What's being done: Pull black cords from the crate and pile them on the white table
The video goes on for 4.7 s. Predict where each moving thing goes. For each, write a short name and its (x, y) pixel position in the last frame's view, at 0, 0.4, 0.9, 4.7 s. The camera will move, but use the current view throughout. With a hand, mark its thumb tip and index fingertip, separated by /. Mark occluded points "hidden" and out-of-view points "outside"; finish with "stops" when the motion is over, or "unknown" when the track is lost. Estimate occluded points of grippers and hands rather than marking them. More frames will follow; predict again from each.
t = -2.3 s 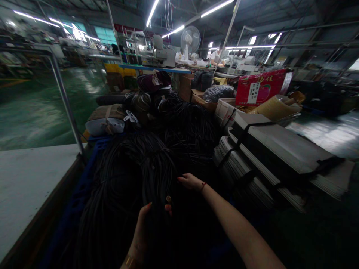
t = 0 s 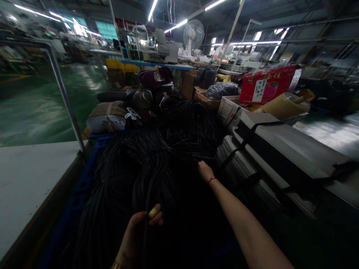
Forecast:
bundle of black cords: (154, 170) (155, 173) (163, 173) (161, 179)
left hand: (147, 213)/(156, 210) (151, 215)/(160, 213) (163, 216)/(170, 213) (178, 221)/(179, 213)
right hand: (200, 167)/(198, 167) (201, 181)/(202, 178) (208, 176)/(212, 180) (183, 215)/(185, 219)

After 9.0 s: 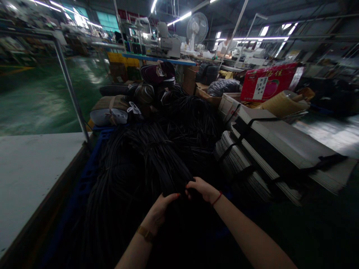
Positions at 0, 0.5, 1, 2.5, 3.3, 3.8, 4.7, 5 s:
left hand: (180, 194)/(182, 191) (180, 195)/(180, 187) (179, 195)/(181, 191) (178, 195)/(177, 191) (176, 195)/(177, 192) (176, 196)/(174, 189) stops
right hand: (185, 186)/(185, 188) (180, 190)/(181, 189) (184, 190)/(184, 190) (178, 191)/(178, 186) (183, 190)/(180, 185) (177, 192)/(178, 185) (182, 191)/(180, 183) (178, 190)/(178, 184)

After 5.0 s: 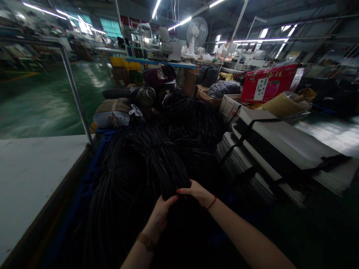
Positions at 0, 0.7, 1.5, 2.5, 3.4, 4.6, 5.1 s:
bundle of black cords: (165, 161) (166, 161) (164, 162) (162, 160) (162, 161) (161, 163) (160, 167)
left hand: (179, 196)/(176, 189) (179, 195)/(177, 189) (177, 194)/(177, 188) (174, 193)/(173, 186) (175, 195)/(174, 187) (176, 193)/(175, 185) (172, 201)/(175, 197)
right hand: (180, 191)/(180, 185) (180, 191)/(179, 183) (179, 201)/(175, 185) (177, 196)/(176, 184) (181, 194)/(180, 186) (178, 203)/(174, 188) (181, 200)/(177, 191)

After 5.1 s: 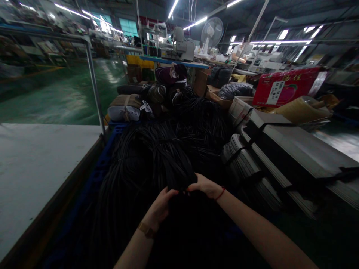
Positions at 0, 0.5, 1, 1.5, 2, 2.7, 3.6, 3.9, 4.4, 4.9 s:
left hand: (180, 191)/(182, 187) (179, 189)/(179, 185) (185, 193)/(183, 183) (185, 192)/(184, 184) (188, 194)/(188, 188) (189, 192)/(186, 185) (188, 191)/(186, 186) stops
right hand: (188, 190)/(185, 183) (186, 192)/(183, 180) (187, 191)/(186, 181) (187, 195)/(184, 181) (194, 192)/(190, 182) (193, 196)/(188, 182) (199, 190)/(194, 182) stops

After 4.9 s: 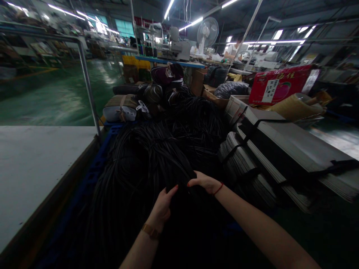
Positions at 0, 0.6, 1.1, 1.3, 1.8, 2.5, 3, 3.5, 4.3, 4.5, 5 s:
left hand: (179, 186)/(179, 181) (180, 186)/(180, 183) (178, 188)/(177, 185) (177, 186)/(177, 183) (178, 188)/(176, 183) (179, 188)/(178, 184) (176, 186)/(177, 183) (175, 189)/(175, 186) (176, 190)/(176, 184) (174, 189)/(177, 186) (170, 188)/(178, 184)
right hand: (189, 185)/(185, 178) (183, 189)/(181, 177) (185, 187)/(183, 177) (185, 187)/(182, 177) (185, 186)/(182, 176) (182, 188)/(180, 177) (179, 192)/(177, 180) (184, 188)/(181, 177) (186, 187)/(183, 177) stops

